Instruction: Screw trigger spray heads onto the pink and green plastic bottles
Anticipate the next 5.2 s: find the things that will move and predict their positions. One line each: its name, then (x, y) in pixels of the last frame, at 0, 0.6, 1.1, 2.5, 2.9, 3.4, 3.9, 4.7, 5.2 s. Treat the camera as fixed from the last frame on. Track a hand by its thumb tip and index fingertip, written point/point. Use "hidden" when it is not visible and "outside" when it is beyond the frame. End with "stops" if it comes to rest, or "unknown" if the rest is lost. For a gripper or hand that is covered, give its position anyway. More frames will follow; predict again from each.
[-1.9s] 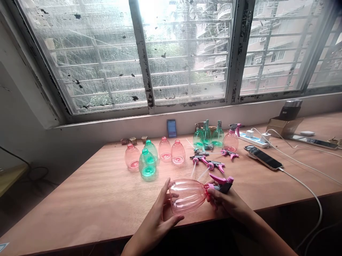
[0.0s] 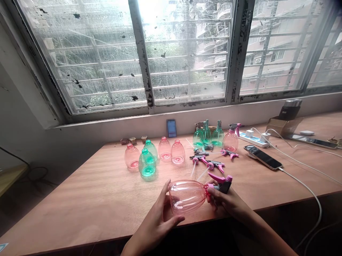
right hand: (207, 188)/(208, 199) (207, 188)/(208, 198) (207, 188)/(208, 198) (207, 188)/(207, 194) (208, 188)/(208, 192) (208, 188)/(208, 192) (208, 188)/(208, 194) stops

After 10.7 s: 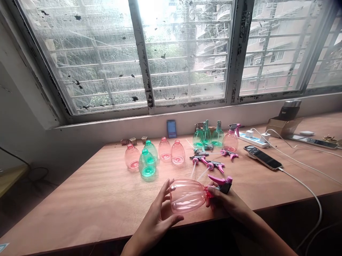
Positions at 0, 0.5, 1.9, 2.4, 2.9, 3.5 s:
pink translucent plastic bottle: (188, 196) (187, 194) (186, 197) (186, 201) (185, 208) (230, 147)
pink and grey trigger spray head: (223, 186) (222, 185) (221, 186) (221, 188) (232, 220) (257, 152)
left hand: (180, 214)/(170, 179) (180, 215)/(169, 180) (179, 213)/(170, 181) (184, 223)/(173, 183) (162, 190)/(173, 184) (223, 252)/(219, 224)
right hand: (208, 187)/(209, 198) (208, 186)/(209, 198) (207, 188)/(208, 200) (207, 188)/(211, 207) (208, 208)/(211, 208) (250, 152)/(252, 151)

